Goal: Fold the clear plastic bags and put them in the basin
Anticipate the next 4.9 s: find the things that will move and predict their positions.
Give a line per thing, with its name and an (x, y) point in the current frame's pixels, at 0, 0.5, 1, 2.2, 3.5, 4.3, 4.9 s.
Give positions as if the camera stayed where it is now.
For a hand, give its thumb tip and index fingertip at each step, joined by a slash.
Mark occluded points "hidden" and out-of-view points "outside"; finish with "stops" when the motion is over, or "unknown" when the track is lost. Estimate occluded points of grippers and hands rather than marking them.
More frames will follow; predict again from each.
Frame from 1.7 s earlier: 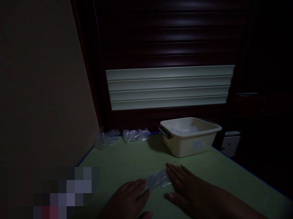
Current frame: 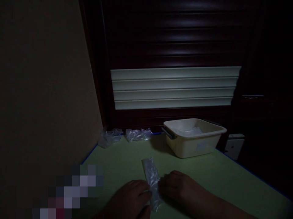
left hand: (142, 206)/(154, 198) (143, 197)/(154, 194) (143, 193)/(152, 192) (144, 189)/(150, 181) (148, 191)/(152, 198) (141, 190)/(152, 187) (142, 190)/(149, 190)
right hand: (162, 196)/(161, 197) (166, 188)/(162, 192) (160, 196)/(157, 193) (159, 194)/(159, 187) (162, 195)/(157, 197) (164, 190)/(158, 194) (160, 192)/(157, 192)

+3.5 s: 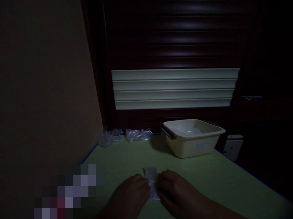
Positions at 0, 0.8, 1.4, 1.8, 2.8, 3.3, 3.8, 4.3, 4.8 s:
clear plastic bag: (152, 183) (152, 180) (152, 180) (154, 186) (151, 190) (153, 193) (150, 189) (154, 193) (154, 183)
left hand: (148, 190)/(152, 198) (141, 189)/(152, 186) (142, 190)/(149, 189) (145, 187)/(149, 188) (152, 198)/(149, 208) (150, 205)/(155, 207) (143, 191)/(142, 188) (153, 190)/(149, 188) (153, 188)/(150, 183)
right hand: (161, 194)/(157, 196) (164, 189)/(158, 193) (159, 191)/(156, 191) (159, 189)/(156, 184) (158, 199)/(158, 204) (159, 194)/(155, 194) (160, 192)/(150, 184) (153, 194)/(152, 186) (156, 185)/(160, 181)

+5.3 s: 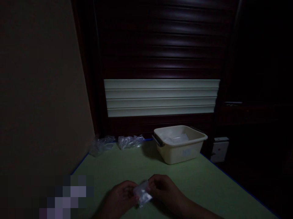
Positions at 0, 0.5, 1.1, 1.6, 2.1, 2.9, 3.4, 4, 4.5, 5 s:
clear plastic bag: (143, 193) (164, 152) (183, 130) (173, 138) (171, 139) hidden hidden hidden hidden hidden
clear plastic bag: (128, 142) (128, 142) (128, 142) (128, 142) (128, 142) (128, 142) (127, 143) (119, 145) (131, 172) (126, 168)
left hand: (141, 197)/(139, 191) (143, 176)/(148, 176) (162, 153)/(168, 145) (160, 153)/(169, 146) (162, 154)/(170, 147) (121, 179)/(124, 172) (122, 181)/(124, 173) (122, 181)/(123, 170) (124, 171)/(126, 170) (118, 161)/(120, 169)
right hand: (145, 189)/(148, 190) (171, 150)/(168, 151) (182, 127)/(182, 127) (171, 133)/(171, 131) (170, 135)/(169, 133) (139, 161)/(135, 160) (120, 148)/(123, 144) (132, 138)/(131, 143) (142, 171)/(145, 173) (144, 166)/(145, 171)

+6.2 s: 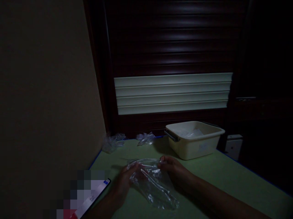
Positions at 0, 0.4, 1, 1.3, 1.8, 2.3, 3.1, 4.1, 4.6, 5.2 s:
clear plastic bag: (152, 181) (153, 181) (151, 178) (153, 163) (153, 176) (156, 187) (147, 171) (161, 177) (161, 183) (158, 188)
left hand: (140, 162)/(143, 167) (140, 160)/(137, 169) (136, 156)/(132, 162) unknown
right hand: (157, 166)/(161, 166) (160, 158)/(160, 156) (160, 158)/(165, 163) (171, 146)/(173, 150) (168, 166)/(163, 166) (161, 189)/(157, 190) (167, 156)/(164, 147) (169, 146)/(168, 150) (167, 158)/(163, 155) (160, 170)/(159, 153)

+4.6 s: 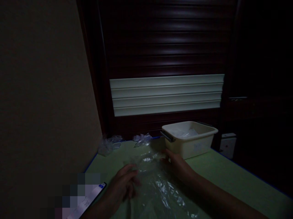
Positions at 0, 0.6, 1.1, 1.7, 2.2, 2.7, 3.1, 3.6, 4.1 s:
clear plastic bag: (157, 184) (153, 189) (158, 188) (157, 187) (155, 185) (157, 178) (157, 178) (153, 182) (153, 183)
left hand: (137, 169)/(137, 166) (139, 179)/(142, 165) (144, 190)/(142, 174) (141, 187)/(142, 172) (145, 194)/(152, 190) (144, 194)/(150, 189) (143, 194)/(150, 189) (136, 198)/(150, 192) (143, 191)/(147, 194)
right hand: (163, 159)/(160, 156) (156, 171)/(155, 154) (163, 171)/(161, 160) (164, 180)/(158, 166) (158, 196)/(154, 190) outside outside (151, 184)/(156, 187) (150, 174)/(155, 173)

